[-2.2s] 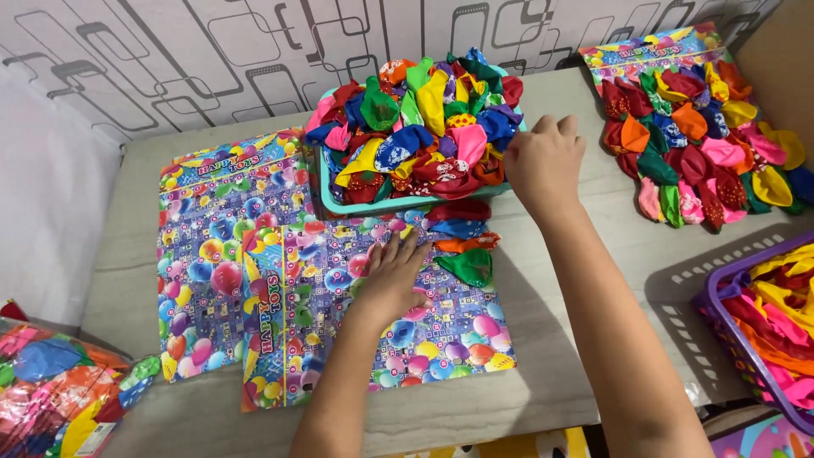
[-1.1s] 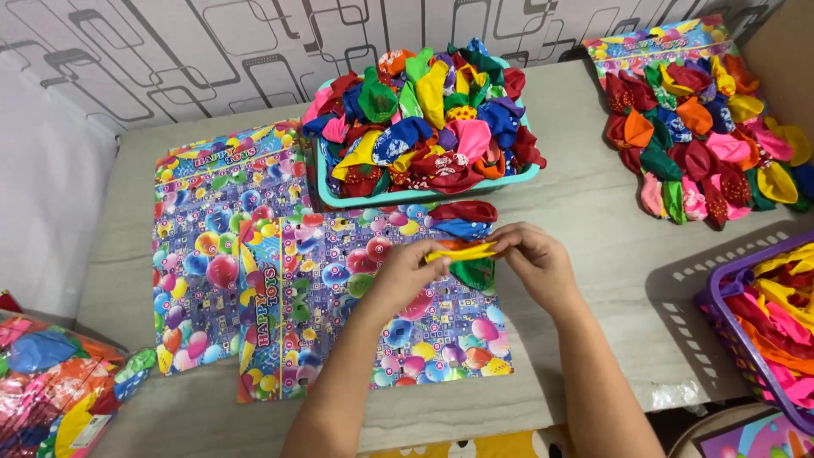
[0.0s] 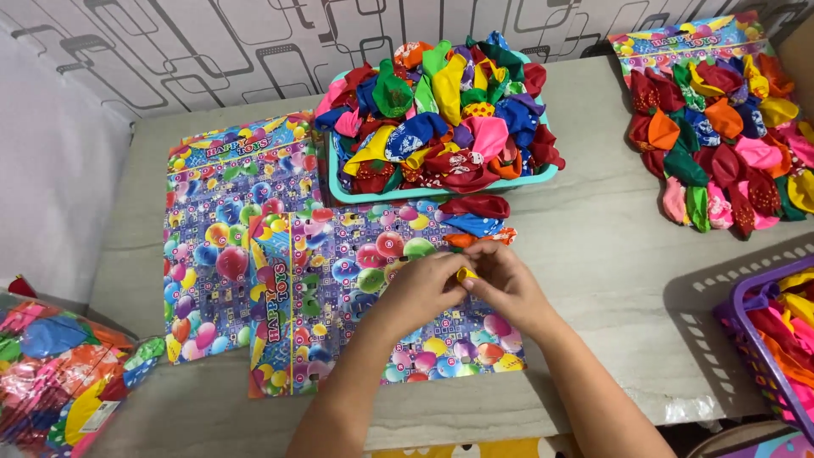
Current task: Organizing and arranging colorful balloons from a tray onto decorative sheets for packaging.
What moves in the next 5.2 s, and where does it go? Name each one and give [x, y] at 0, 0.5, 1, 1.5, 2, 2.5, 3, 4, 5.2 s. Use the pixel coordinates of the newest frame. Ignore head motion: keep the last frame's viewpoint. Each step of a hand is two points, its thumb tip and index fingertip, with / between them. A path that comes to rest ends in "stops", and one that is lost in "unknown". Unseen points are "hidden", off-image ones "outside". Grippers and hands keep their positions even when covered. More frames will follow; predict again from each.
yellow balloon: [467, 275] [484, 270] [468, 273] [473, 268] hidden hidden hidden hidden hidden
left hand: [464, 290]/[471, 276] [467, 274]/[467, 269] [464, 266]/[469, 269] [469, 260]/[477, 262] [356, 222]/[353, 206] [374, 224]/[369, 225] [378, 233]/[374, 238] [379, 236]/[374, 239] [440, 329]/[425, 263]
right hand: [461, 284]/[464, 249] [471, 269]/[467, 258] [478, 278]/[474, 274] [476, 273]/[476, 267] [457, 272]/[457, 269] [455, 282]/[455, 280] [468, 278]/[469, 275] [469, 282]/[463, 276] [456, 277]/[460, 246]

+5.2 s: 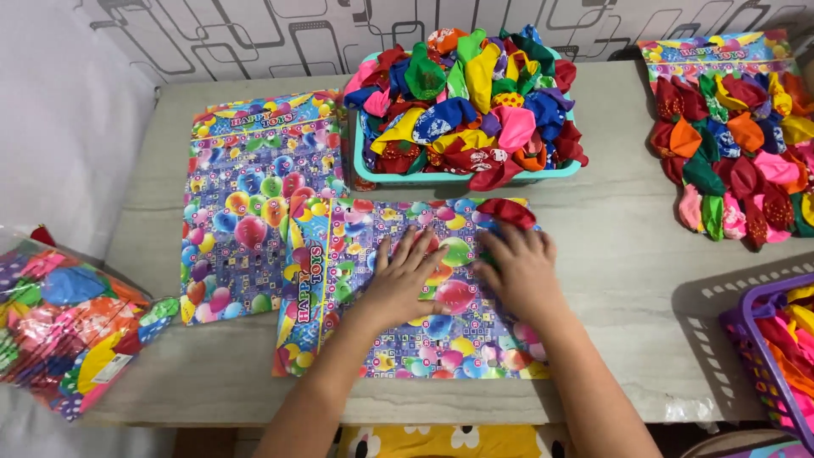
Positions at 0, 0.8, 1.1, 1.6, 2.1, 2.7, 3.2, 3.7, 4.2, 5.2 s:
orange balloon: [530, 156] [534, 153] [562, 196] [542, 262] [506, 350] [524, 366] [529, 380] [516, 368] hidden hidden
dark red balloon with white print: [478, 159] [478, 159] [479, 175] [443, 220] stops
left hand: [456, 313]/[445, 248] [454, 301]/[444, 248] [451, 299]/[443, 251] [450, 294]/[449, 268] [476, 332]/[481, 325] [509, 360]/[509, 341] [507, 368]/[504, 336] [499, 357]/[491, 330] [484, 388]/[487, 335] [483, 380]/[487, 375]
right hand: [474, 264]/[480, 234] [540, 161]/[541, 155] [577, 217]/[573, 209] [569, 273]/[568, 259] [545, 373]/[539, 378] [521, 359]/[512, 350] [515, 367]/[512, 358] [507, 385]/[515, 365] [511, 367]/[507, 357] [499, 366]/[501, 357]

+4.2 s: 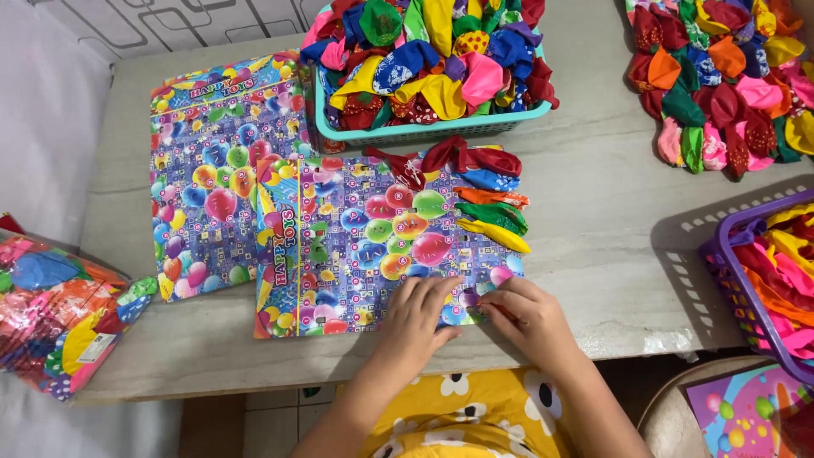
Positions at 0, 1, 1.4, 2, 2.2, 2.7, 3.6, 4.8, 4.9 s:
orange balloon: hidden hidden [487, 307] [514, 301] [479, 303] stops
yellow balloon: [435, 95] [435, 95] [435, 95] [435, 95] [435, 95] [421, 87] [494, 265] [470, 271] [470, 274]
left hand: [460, 332]/[458, 279] [456, 324]/[459, 318] [457, 326]/[462, 318] [459, 319]/[465, 312] [445, 284]/[450, 273] [429, 180]/[427, 161] [491, 276]/[489, 249] [468, 272]/[455, 250] [466, 272]/[454, 249]
right hand: [485, 309]/[481, 300] [473, 309]/[475, 300] [488, 312]/[484, 297] [530, 270]/[531, 258] [506, 239]/[507, 229] [419, 124]/[407, 113] [492, 269]/[492, 250] [486, 282]/[480, 276] [480, 285]/[478, 279]

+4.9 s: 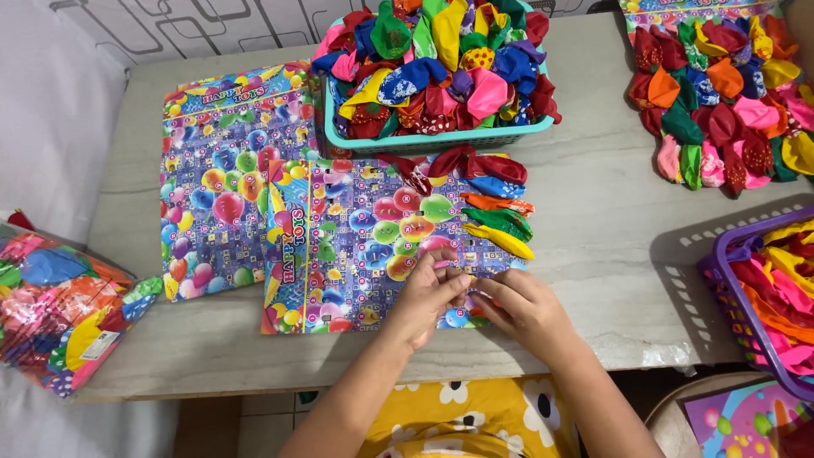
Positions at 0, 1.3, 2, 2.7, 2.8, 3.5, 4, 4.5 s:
yellow balloon: [472, 282] hidden [490, 288] [516, 267] stops
light pink balloon: hidden hidden hidden hidden hidden hidden [512, 78] [499, 223]
left hand: [468, 280]/[456, 258] [457, 322]/[460, 315] [460, 323]/[460, 304] [463, 317]/[462, 290] [463, 316]/[462, 291] [461, 314]/[461, 290] [459, 314]/[460, 291] [463, 300]/[474, 275]
right hand: [481, 293]/[479, 287] [473, 296]/[471, 294] [511, 296]/[492, 279] [556, 245]/[550, 240] [552, 219]/[542, 212] [503, 72]/[494, 81] [529, 70]/[519, 78] [544, 223]/[543, 218]

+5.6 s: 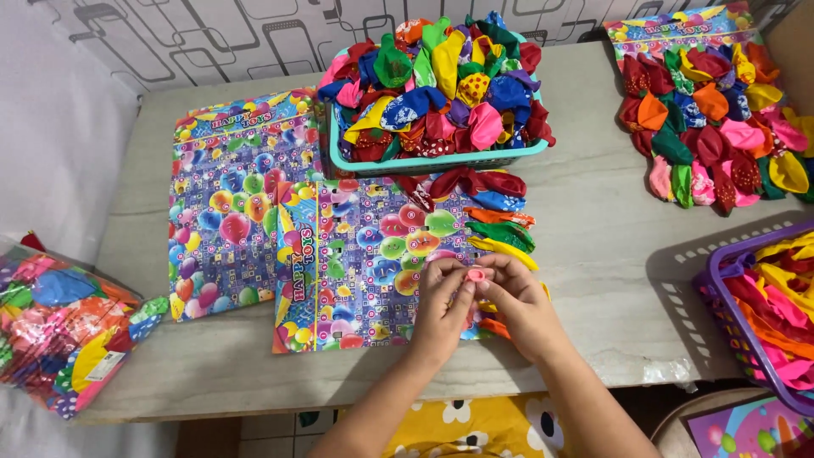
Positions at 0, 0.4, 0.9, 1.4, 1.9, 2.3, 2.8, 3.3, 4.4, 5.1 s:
light pink balloon: [477, 276] [476, 281] [479, 290] [478, 290] hidden hidden hidden hidden [515, 298] [518, 291]
left hand: [471, 284]/[481, 275] [481, 297]/[483, 283] [475, 290]/[472, 285] [474, 289]/[482, 286] [459, 342]/[460, 309] [462, 330]/[459, 327] [459, 329]/[456, 327] [457, 328]/[454, 323] [460, 334]/[462, 304] [460, 333]/[463, 305]
right hand: [481, 284]/[477, 260] [478, 285]/[471, 266] [485, 294]/[482, 287] [484, 300]/[480, 292] [486, 287]/[486, 283] [481, 298]/[478, 291] [473, 294]/[476, 291] [474, 297]/[471, 291] [563, 313]/[556, 282] [552, 291]/[551, 287]

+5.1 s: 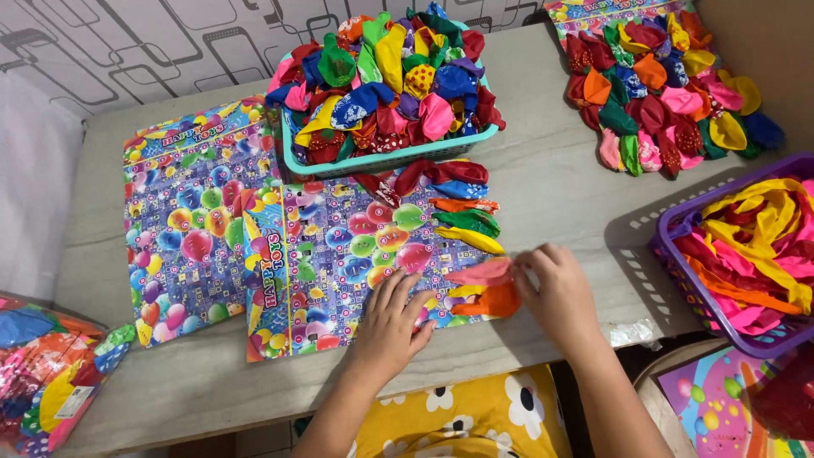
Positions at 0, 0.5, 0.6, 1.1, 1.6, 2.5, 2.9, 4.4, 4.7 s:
yellow balloon: [473, 239] [473, 239] [473, 239] [472, 218] [467, 220] stops
light green balloon: [375, 28] [375, 28] [375, 28] [375, 28] [375, 28] [375, 28] [375, 28] [481, 254] [492, 258]
left hand: [432, 320]/[432, 293] [432, 320]/[432, 292] [432, 320]/[432, 291] [434, 320]/[433, 292] [433, 320]/[432, 291] [397, 179]/[399, 159] [387, 88]/[380, 55] [467, 280]/[468, 238] [467, 264]/[464, 237]
right hand: [516, 268]/[515, 264] [512, 294]/[506, 274] [515, 282]/[513, 262] [481, 244]/[485, 235] [481, 238]/[480, 194] [417, 82]/[423, 57] [402, 80]/[406, 70] [488, 226]/[481, 230] [487, 241]/[479, 241]

